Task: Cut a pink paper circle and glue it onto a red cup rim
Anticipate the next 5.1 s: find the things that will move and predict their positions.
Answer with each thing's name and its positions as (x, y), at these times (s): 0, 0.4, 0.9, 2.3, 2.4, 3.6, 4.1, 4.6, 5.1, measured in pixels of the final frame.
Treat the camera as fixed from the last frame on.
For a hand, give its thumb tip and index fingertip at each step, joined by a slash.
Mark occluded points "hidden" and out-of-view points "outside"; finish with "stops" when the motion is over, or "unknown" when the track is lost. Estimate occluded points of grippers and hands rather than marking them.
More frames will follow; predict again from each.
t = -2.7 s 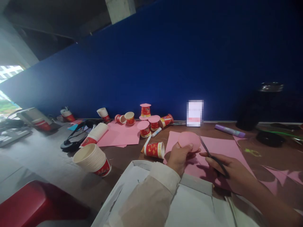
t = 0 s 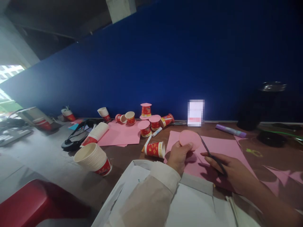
right hand: (205, 160)/(201, 156) (205, 154)/(202, 153) (205, 154)/(201, 152) (207, 153)/(202, 152) (207, 153)/(202, 152) (207, 154)/(203, 153) (207, 154)/(203, 153) (207, 154)/(203, 153) (206, 156)/(202, 154)

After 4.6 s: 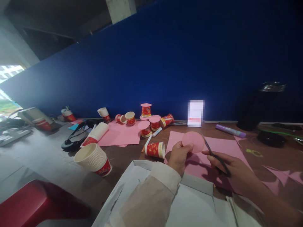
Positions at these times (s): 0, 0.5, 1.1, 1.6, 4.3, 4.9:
right hand: (207, 154)/(203, 153) (206, 156)/(203, 154) (206, 156)/(203, 155) (205, 156)/(201, 153) (205, 158)/(199, 159) (204, 158)/(203, 156)

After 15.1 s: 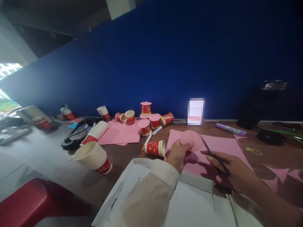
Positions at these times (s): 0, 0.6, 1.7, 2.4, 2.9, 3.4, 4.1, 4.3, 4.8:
left hand: (197, 141)/(191, 141) (197, 142)/(192, 141) (195, 141)/(189, 141) (194, 140)/(187, 142) (193, 139)/(184, 143) (192, 138)/(184, 142) (195, 140)/(189, 143) stops

